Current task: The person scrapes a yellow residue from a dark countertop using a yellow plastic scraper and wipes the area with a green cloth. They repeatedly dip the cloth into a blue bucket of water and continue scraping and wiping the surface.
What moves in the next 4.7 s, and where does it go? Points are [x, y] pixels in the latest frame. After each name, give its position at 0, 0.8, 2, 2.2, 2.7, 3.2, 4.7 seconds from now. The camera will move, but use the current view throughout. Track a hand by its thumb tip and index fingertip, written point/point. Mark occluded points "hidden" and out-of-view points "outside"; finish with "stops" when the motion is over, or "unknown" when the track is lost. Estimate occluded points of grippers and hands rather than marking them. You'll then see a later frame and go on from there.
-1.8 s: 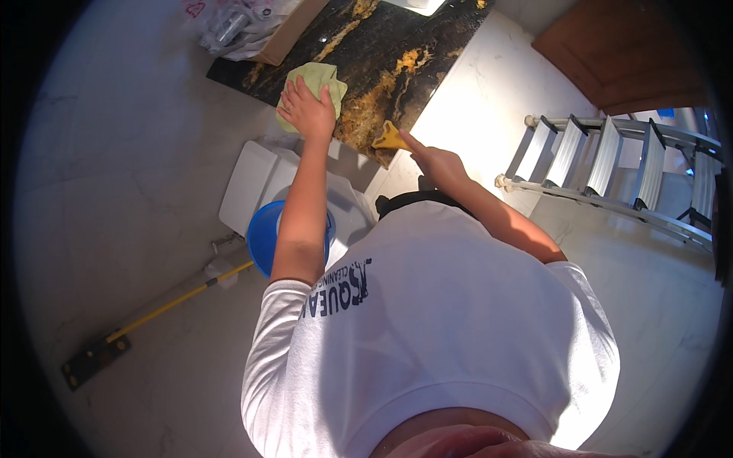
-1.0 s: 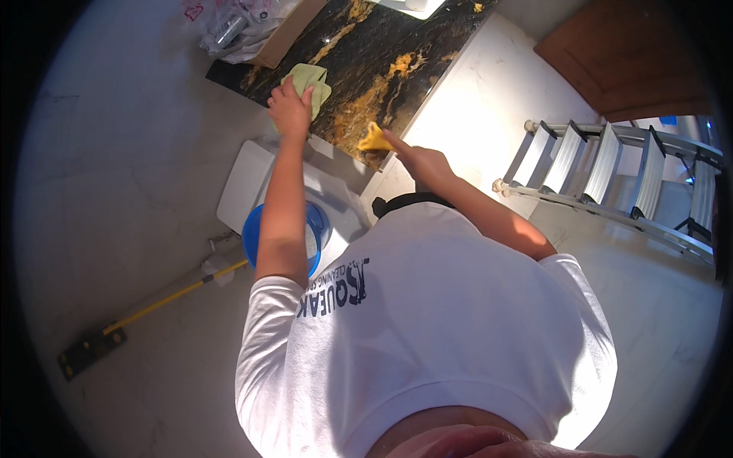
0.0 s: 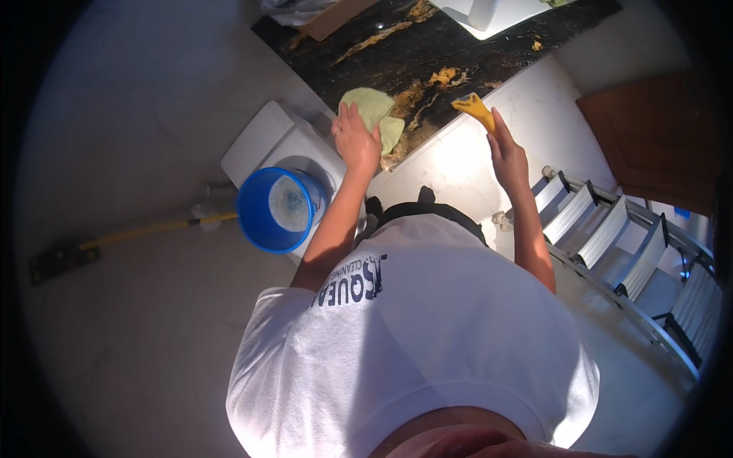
green cleaning cloth: [372, 117] [323, 154] [325, 158] [324, 159] [320, 160] [315, 153] [319, 151]
yellow plastic scraper: [478, 111] [383, 139] [387, 151] [386, 150] [386, 147] [381, 141] [373, 139]
left hand: [379, 124]/[354, 102] [321, 152]/[318, 147] [320, 155]/[318, 148] [320, 156]/[317, 149] [316, 158]/[311, 150] [310, 149]/[296, 139] [314, 149]/[297, 139]
right hand: [486, 137]/[493, 110] [403, 170]/[393, 143] [405, 180]/[396, 153] [404, 180]/[395, 152] [401, 173]/[392, 143] [397, 168]/[387, 137] [403, 170]/[379, 140]

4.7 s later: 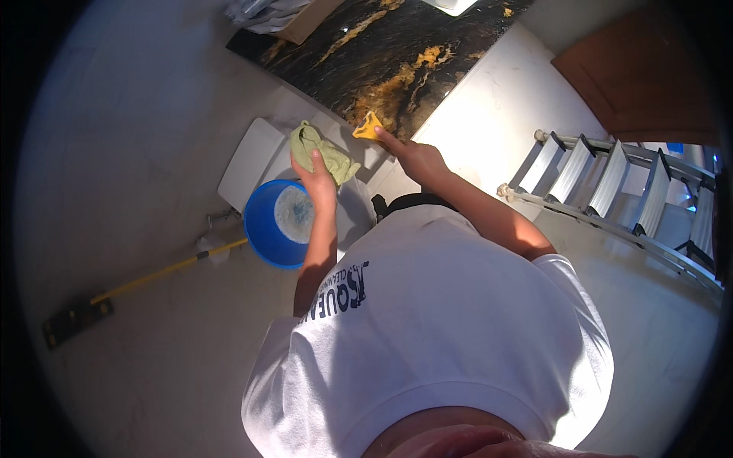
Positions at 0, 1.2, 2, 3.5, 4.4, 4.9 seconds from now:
green cleaning cloth: [320, 152] [323, 126] [340, 81] stops
yellow plastic scraper: [372, 129] [438, 115] [412, 130] [427, 120] [444, 90] [456, 78]
left hand: [314, 151]/[294, 146] [327, 131]/[309, 121] [359, 82]/[332, 65] [355, 82]/[329, 65] stops
right hand: [408, 155]/[379, 129] [450, 145]/[457, 112] [431, 163]/[423, 131] [432, 146]/[436, 116] [448, 121]/[454, 91] [457, 108]/[465, 79]

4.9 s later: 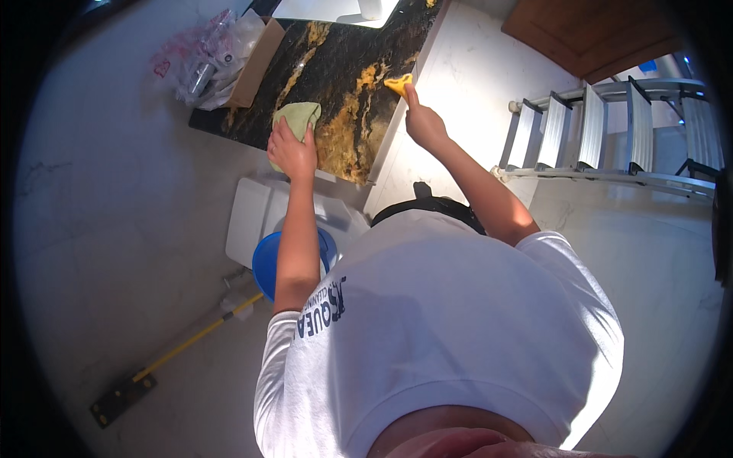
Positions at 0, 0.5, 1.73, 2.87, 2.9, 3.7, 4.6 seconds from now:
green cleaning cloth: [295, 127] [297, 125] [304, 202] [283, 129] [283, 130] [277, 127] [277, 129]
yellow plastic scraper: [402, 87] [401, 128] [450, 120] [379, 95] [377, 96] [362, 90] [360, 85]
left hand: [309, 126]/[282, 117] [302, 129]/[280, 121] [312, 215]/[291, 202] [282, 127]/[265, 123] [282, 127]/[265, 124] [298, 111]/[280, 106] [287, 112]/[261, 113]
right hand: [413, 117]/[410, 85] [420, 153]/[411, 124] [462, 145]/[458, 114] [407, 111]/[393, 86] [403, 111]/[387, 88] [380, 101]/[362, 93] [379, 92]/[360, 88]

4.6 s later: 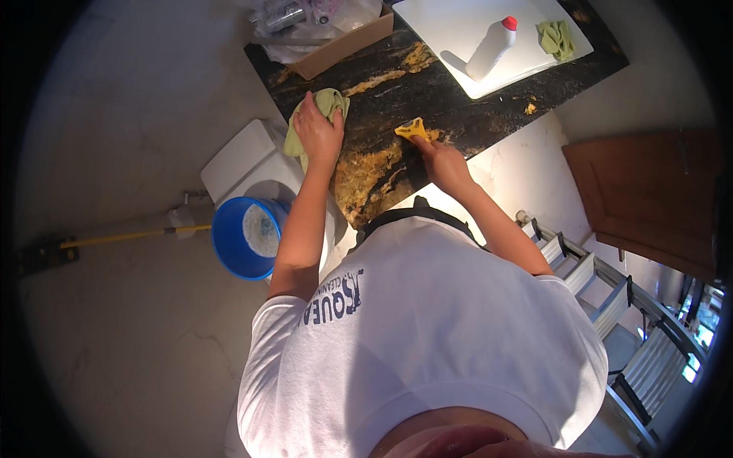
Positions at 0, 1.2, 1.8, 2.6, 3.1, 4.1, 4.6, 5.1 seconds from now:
yellow plastic scraper: [416, 134] [425, 122] [417, 96] [436, 111] [441, 108] [444, 95] [448, 97] [451, 130]
right hand: [426, 153]/[413, 137] [436, 145]/[423, 126] [430, 119]/[416, 101] [448, 129]/[432, 110] [452, 123]/[436, 107] [457, 109]/[441, 93] [459, 110]/[443, 95] [463, 146]/[446, 129]

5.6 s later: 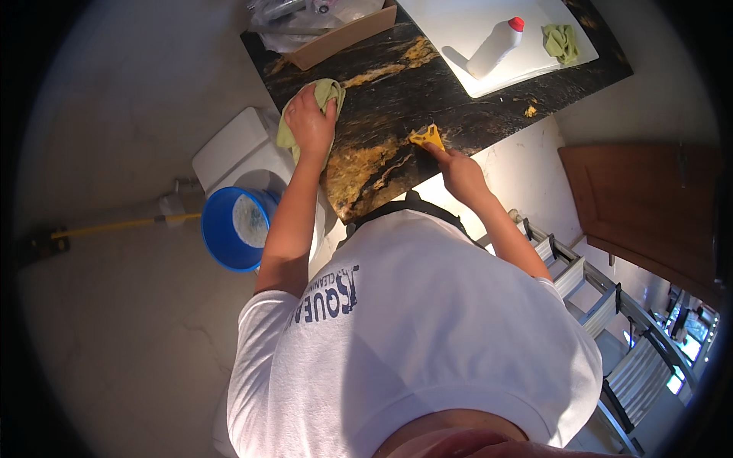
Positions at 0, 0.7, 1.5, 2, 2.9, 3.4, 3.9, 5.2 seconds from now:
yellow plastic scraper: [431, 140] [413, 161] [375, 108] [370, 101] [375, 154] [376, 142] [384, 151] [357, 113]
right hand: [442, 161]/[425, 139] [430, 189]/[408, 163] [394, 137]/[373, 113] [389, 129]/[370, 108] [394, 184]/[369, 156] [395, 179]/[376, 150] [394, 183]/[377, 150] [371, 143]/[350, 117]

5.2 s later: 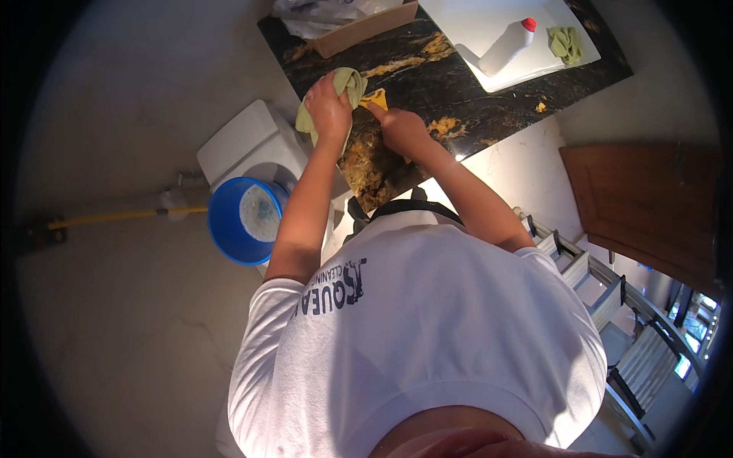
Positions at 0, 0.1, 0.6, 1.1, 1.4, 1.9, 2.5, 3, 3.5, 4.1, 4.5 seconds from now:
green cleaning cloth: [333, 100] [333, 100] [333, 98] [334, 98] [334, 99] [364, 126] [450, 107] [350, 94] [312, 142] [309, 90] [308, 90]
yellow plastic scraper: [377, 103] [383, 117] [395, 128] [415, 139] [429, 133] [436, 121] [520, 152] [497, 140] [424, 124] [408, 90] [409, 92]
left hand: [344, 93]/[333, 74] [343, 94]/[332, 74] [351, 88]/[332, 72] [357, 92]/[332, 71] [346, 91]/[329, 72] [361, 123]/[341, 106] [486, 124]/[488, 105] [379, 79]/[368, 60] [314, 121]/[293, 116] [333, 85]/[324, 69] [332, 86]/[322, 69]
right hand: [391, 132]/[370, 106] [399, 146]/[378, 120] [411, 158]/[391, 133] [430, 169]/[409, 142] [441, 157]/[424, 134] [448, 150]/[430, 126] [526, 170]/[522, 144] [504, 156]/[499, 130] [436, 144]/[421, 122] [420, 109]/[405, 87] [423, 107]/[404, 89]

